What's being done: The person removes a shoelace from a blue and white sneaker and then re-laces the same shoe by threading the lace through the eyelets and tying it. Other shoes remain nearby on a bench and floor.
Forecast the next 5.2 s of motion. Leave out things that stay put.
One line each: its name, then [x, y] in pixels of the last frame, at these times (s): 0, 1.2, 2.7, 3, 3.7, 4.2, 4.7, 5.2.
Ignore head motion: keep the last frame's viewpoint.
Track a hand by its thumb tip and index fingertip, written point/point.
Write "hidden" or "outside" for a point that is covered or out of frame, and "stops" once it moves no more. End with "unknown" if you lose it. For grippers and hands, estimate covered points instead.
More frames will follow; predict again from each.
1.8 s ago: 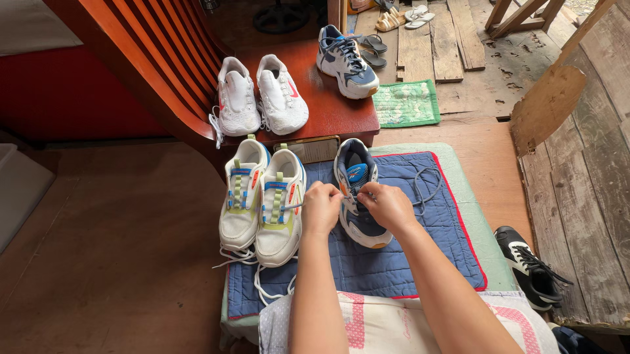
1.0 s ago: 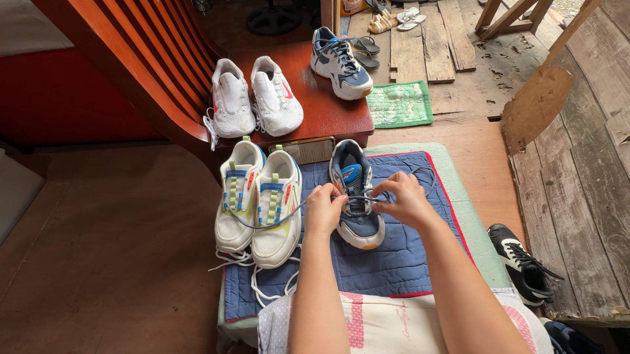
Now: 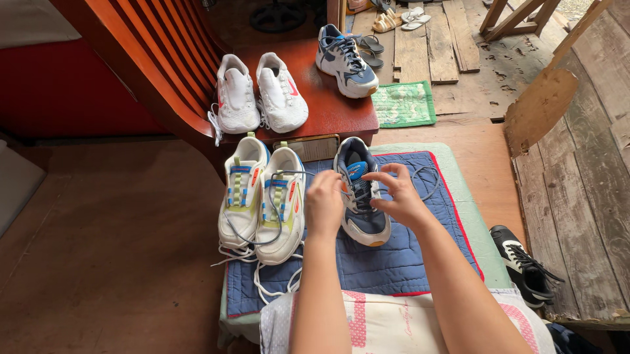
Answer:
blue and white sneaker: [361, 194] [361, 192] [363, 190] [364, 191] [374, 192] [372, 196] [364, 199] [366, 198]
left hand: [338, 179]/[338, 174] [344, 193]/[339, 192] [351, 189]/[345, 188] [348, 190]/[344, 185] [374, 167]/[366, 158] [367, 164]/[360, 159] [348, 199]/[340, 206] [351, 201]/[346, 205]
right hand: [371, 205]/[365, 177] [371, 209]/[365, 195] [373, 193]/[378, 187] [381, 187]/[385, 189] [375, 216]/[383, 170] [377, 211]/[378, 192] [372, 204]/[378, 194] [370, 207]/[374, 187]

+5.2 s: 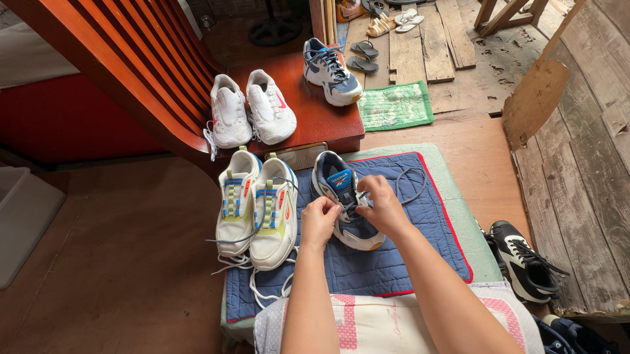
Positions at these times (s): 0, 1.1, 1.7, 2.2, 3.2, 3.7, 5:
blue shoelace: [349, 206] [350, 205] [353, 212] [357, 207] [370, 214] [356, 210] [344, 212]
left hand: [339, 206]/[335, 210] [343, 209]/[342, 207] [346, 182]/[339, 174] [351, 173]/[344, 176] [369, 207]/[377, 210] [356, 213]/[353, 212] [323, 202]/[322, 202]
right hand: [357, 211]/[359, 192] [364, 203]/[362, 200] [368, 232]/[362, 194] [369, 197]/[371, 196] [378, 219]/[378, 221] [381, 206]/[362, 193] [389, 198]/[390, 196]

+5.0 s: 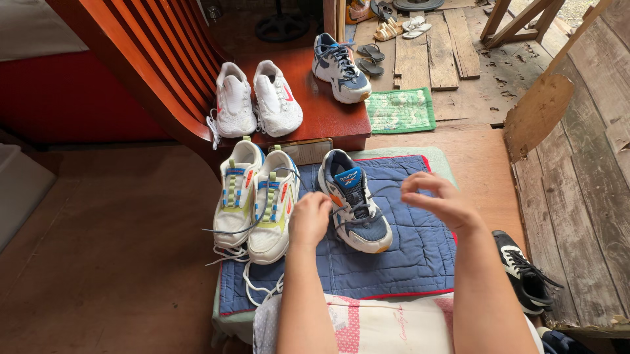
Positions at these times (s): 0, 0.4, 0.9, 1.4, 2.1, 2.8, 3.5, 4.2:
blue shoelace: [352, 211] [341, 197] [372, 201] [360, 207] [306, 179] [338, 178] [368, 200] [378, 204]
left hand: [332, 200]/[330, 199] [329, 196]/[332, 191] [354, 191]/[359, 181] [301, 189]/[302, 157] [313, 187]/[319, 173] [352, 191]/[362, 174] [316, 208]/[313, 192] [368, 197]/[372, 192]
right hand: [401, 199]/[402, 198] [355, 212]/[346, 189] [401, 184]/[384, 182] [423, 205]/[417, 197] [329, 235]/[316, 198] [366, 196]/[359, 185] [406, 168]/[398, 169] [393, 173]/[387, 169]

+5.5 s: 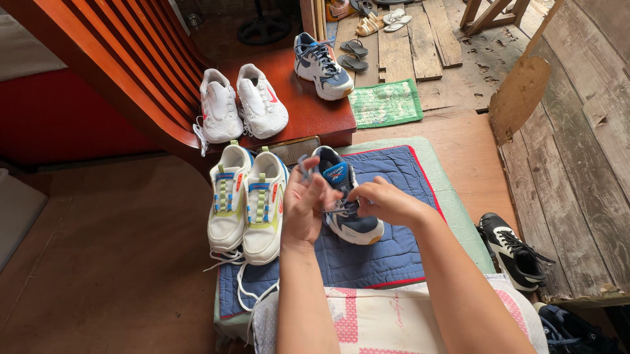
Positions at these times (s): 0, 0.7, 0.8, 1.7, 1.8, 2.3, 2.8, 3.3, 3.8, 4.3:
blue shoelace: [345, 205] [355, 191] [350, 194] [352, 198] [350, 197] [353, 198] [351, 198] stops
left hand: [317, 178]/[318, 166] [333, 183]/[345, 183] [307, 176]/[311, 177] [324, 188]/[324, 185] [332, 192]/[333, 188] [330, 184]/[334, 179] [339, 195]/[339, 183] [341, 194]/[341, 185] [337, 188]/[337, 181] [343, 184]/[352, 174]
right hand: [361, 215]/[349, 201] [367, 198]/[362, 187] [376, 195]/[371, 187] [367, 185]/[361, 178] [364, 188]/[360, 182] [368, 187]/[367, 187] [356, 191]/[357, 186] [357, 195]/[355, 193] [354, 193]/[353, 192] [350, 197]/[356, 188]

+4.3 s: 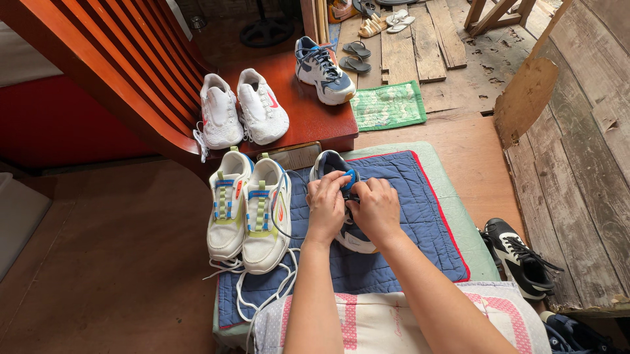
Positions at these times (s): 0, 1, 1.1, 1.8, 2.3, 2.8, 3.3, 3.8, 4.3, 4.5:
blue shoelace: [348, 202] [332, 199] [329, 198] [345, 203] [347, 204] [345, 202] [349, 204] [343, 203] [338, 211] [333, 204]
left hand: [341, 191]/[350, 180] [209, 204]/[227, 192] [209, 209]/[218, 194] [266, 175]/[268, 128] [337, 196]/[329, 203] [333, 204]/[328, 205] [340, 204]/[335, 204] [304, 197]/[301, 195] [335, 222]/[332, 222] [324, 198]/[331, 197]
right hand: [349, 204]/[354, 194] [379, 180]/[375, 172] [377, 181]/[373, 174] [357, 210]/[360, 197] [356, 216]/[363, 195] [354, 206]/[350, 194] [363, 201]/[362, 198] [358, 205]/[361, 190] [348, 219]/[341, 206] [345, 205]/[339, 203]

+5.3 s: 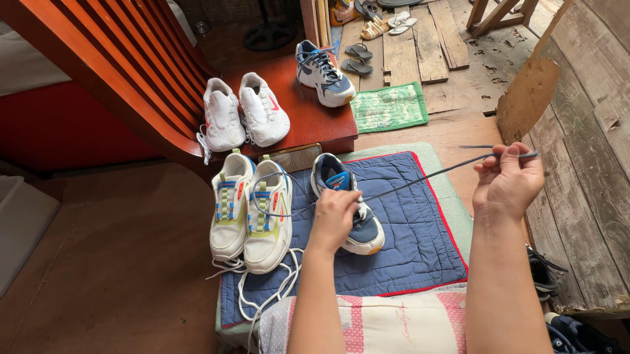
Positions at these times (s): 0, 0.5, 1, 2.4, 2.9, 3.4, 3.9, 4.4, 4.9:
blue shoelace: [379, 194] [353, 207] [345, 199] [341, 202] [342, 202] [339, 202] [340, 202] [345, 202] [347, 199]
left hand: [358, 204]/[360, 195] [337, 200]/[344, 209] [298, 209]/[300, 211] [337, 199]/[337, 198] [336, 200]/[334, 200] [332, 198]/[334, 193] [333, 199]/[337, 197] [339, 199]/[339, 198] [344, 198]/[345, 187]
right hand: [517, 149]/[515, 147] [417, 160]/[415, 159] [420, 162]/[419, 162] [345, 205]/[348, 198] [348, 206]/[347, 197] [341, 204]/[347, 199] [345, 199]/[349, 199] [352, 200]/[353, 197] [352, 198]/[353, 195]

